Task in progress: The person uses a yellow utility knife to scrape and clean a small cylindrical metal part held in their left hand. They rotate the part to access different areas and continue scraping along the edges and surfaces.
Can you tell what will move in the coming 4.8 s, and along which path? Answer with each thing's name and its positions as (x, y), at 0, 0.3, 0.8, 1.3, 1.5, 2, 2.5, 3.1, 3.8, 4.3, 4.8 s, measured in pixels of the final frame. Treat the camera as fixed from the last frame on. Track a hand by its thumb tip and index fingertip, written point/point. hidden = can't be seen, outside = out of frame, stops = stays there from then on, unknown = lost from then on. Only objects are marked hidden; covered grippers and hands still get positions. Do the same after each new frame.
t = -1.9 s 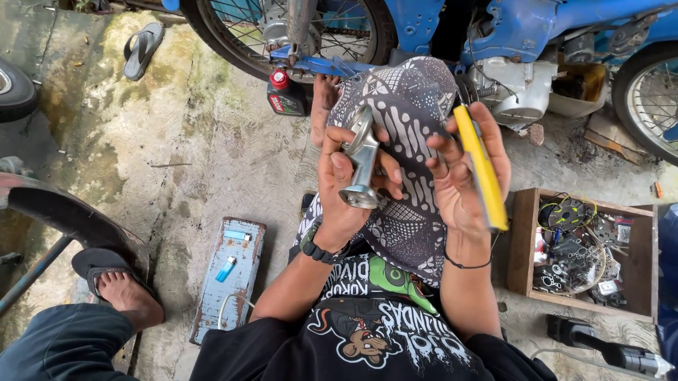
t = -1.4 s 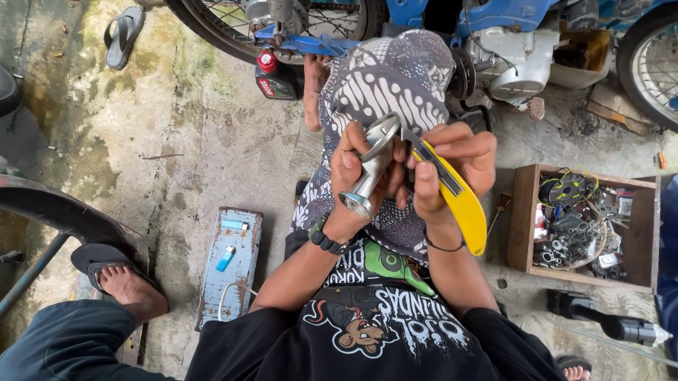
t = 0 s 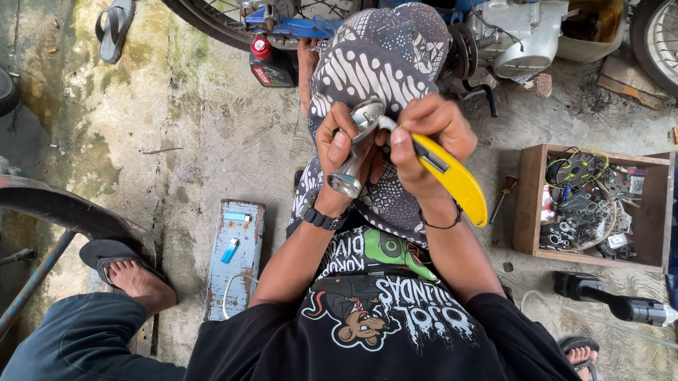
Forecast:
yellow utility knife: (447, 174) (447, 174) (438, 185) (440, 185) (436, 187) (440, 185) (436, 191) (438, 189) (433, 194) (433, 192) (440, 188)
left hand: (341, 133)/(357, 135) (344, 135)/(357, 138) (347, 136)/(357, 140) (351, 138)/(361, 141) (352, 136)/(357, 140) (351, 140)/(361, 144) (346, 137)/(354, 141) (348, 134)/(355, 141) (355, 136)/(357, 140) (352, 137)/(357, 141) (345, 138)/(352, 142)
right hand: (399, 125)/(411, 133) (395, 130)/(410, 139) (388, 139)/(404, 147) (392, 136)/(406, 144) (385, 140)/(400, 149) (393, 134)/(406, 143) (388, 140)/(402, 151) (389, 136)/(403, 147) (383, 137)/(400, 153) (386, 142)/(398, 154) (391, 135)/(402, 146)

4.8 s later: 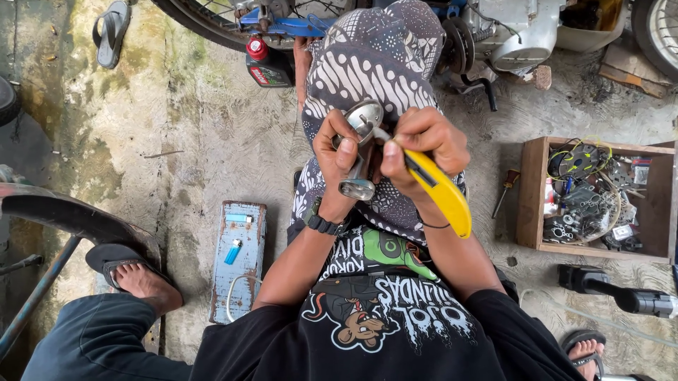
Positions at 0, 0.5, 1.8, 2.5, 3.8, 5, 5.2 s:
yellow utility knife: (438, 187) (444, 177) (441, 176) (440, 171) (439, 135) (412, 181) (410, 183)
flanged cylindrical metal part: (360, 150) (358, 152) (352, 153) (350, 156) (335, 134) (345, 136) (344, 135)
left hand: (341, 139)/(348, 142) (344, 142)/(356, 141) (332, 147)/(350, 142) (318, 154)/(361, 112) (341, 138)/(354, 113) (356, 140)/(367, 126) (356, 138)/(367, 125)
right hand: (386, 135)/(398, 145) (394, 130)/(407, 139) (381, 136)/(397, 144) (405, 122)/(414, 118) (390, 86)/(412, 74) (370, 157)/(388, 147) (369, 159)/(386, 150)

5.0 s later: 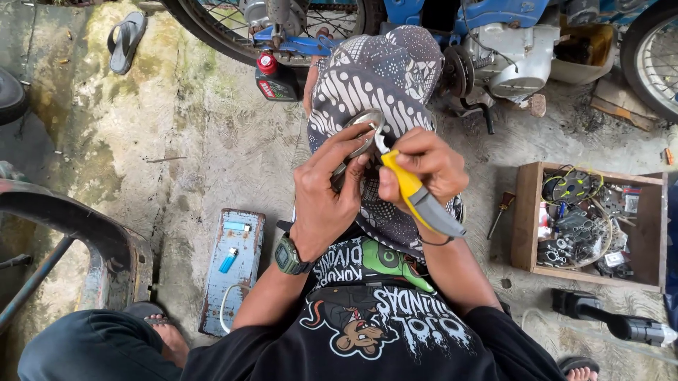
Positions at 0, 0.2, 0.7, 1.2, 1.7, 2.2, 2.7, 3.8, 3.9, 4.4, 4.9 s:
yellow utility knife: (415, 193) (413, 194) (410, 198) (415, 195) (413, 197) (412, 195) (419, 191) (430, 180) (433, 176) (419, 167) (415, 171)
left hand: (365, 150)/(375, 138) (364, 148)/(375, 137) (368, 150)/(376, 139) (367, 150)/(376, 138) (366, 152)/(374, 138) (366, 153)/(375, 137) (365, 150)/(373, 140) (343, 157)/(349, 145) (341, 157)/(347, 145) (342, 151)/(350, 137) (346, 151)/(354, 142)
right hand: (376, 168)/(393, 159) (375, 170)/(392, 162) (374, 173)/(388, 165) (384, 171)/(390, 163) (375, 173)/(389, 167) (373, 172)/(386, 167) (383, 165)/(399, 159) (398, 157)/(422, 147) (401, 154)/(421, 147) (387, 142)/(404, 141) (389, 151)/(396, 142)

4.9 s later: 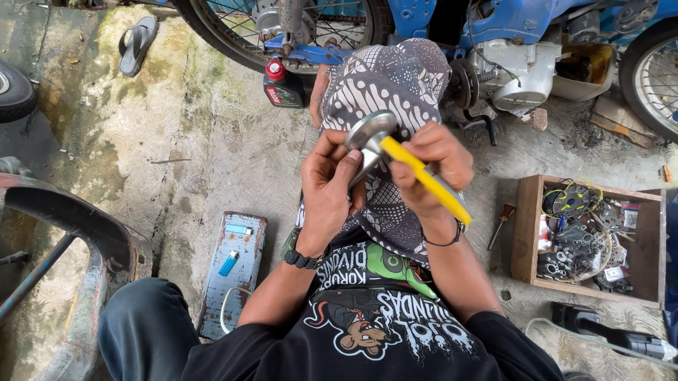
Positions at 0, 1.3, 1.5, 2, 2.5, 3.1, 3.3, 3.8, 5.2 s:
yellow utility knife: (423, 176) (410, 191) (411, 190) (413, 188) (421, 187) (422, 189) (430, 190) (419, 195) (417, 196)
left hand: (355, 155)/(363, 146) (356, 148)/(358, 141) (360, 150)/(366, 138) (362, 149)/(369, 135) (361, 148)/(368, 134) (363, 147)/(369, 144) (364, 149)/(370, 145) (368, 154)/(374, 152) (369, 153)/(376, 149)
right hand: (399, 156)/(405, 148) (381, 177)/(398, 169) (384, 175)/(401, 164) (391, 174)/(406, 161) (405, 169)/(416, 159) (403, 168)/(415, 161) (411, 166)/(423, 161) (389, 175)/(410, 167) (388, 180)/(407, 171)

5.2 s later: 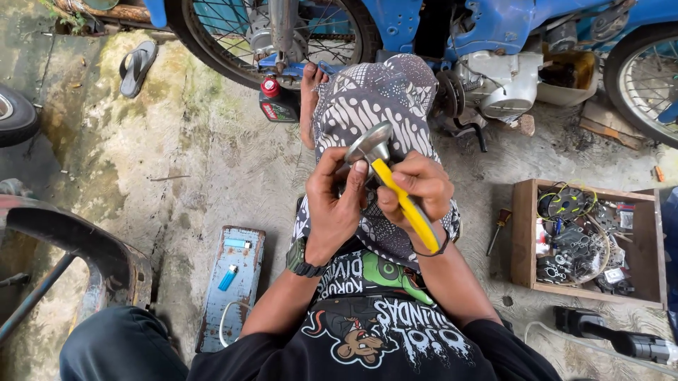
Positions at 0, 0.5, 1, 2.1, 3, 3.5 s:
yellow utility knife: (406, 202) (410, 205) (410, 212) (417, 205) (430, 183) (432, 183)
flanged cylindrical metal part: (366, 156) (356, 162) (339, 162) stops
left hand: (358, 163)/(364, 158) (355, 166)/(358, 162) (350, 167)/(348, 169) (348, 167)/(348, 172) (345, 166)/(348, 168) (342, 173)/(346, 171)
right hand: (377, 188)/(395, 178) (390, 190)/(406, 182) (390, 198)/(404, 187) (401, 190)/(407, 180) (420, 155)/(414, 158) (418, 158)/(424, 165)

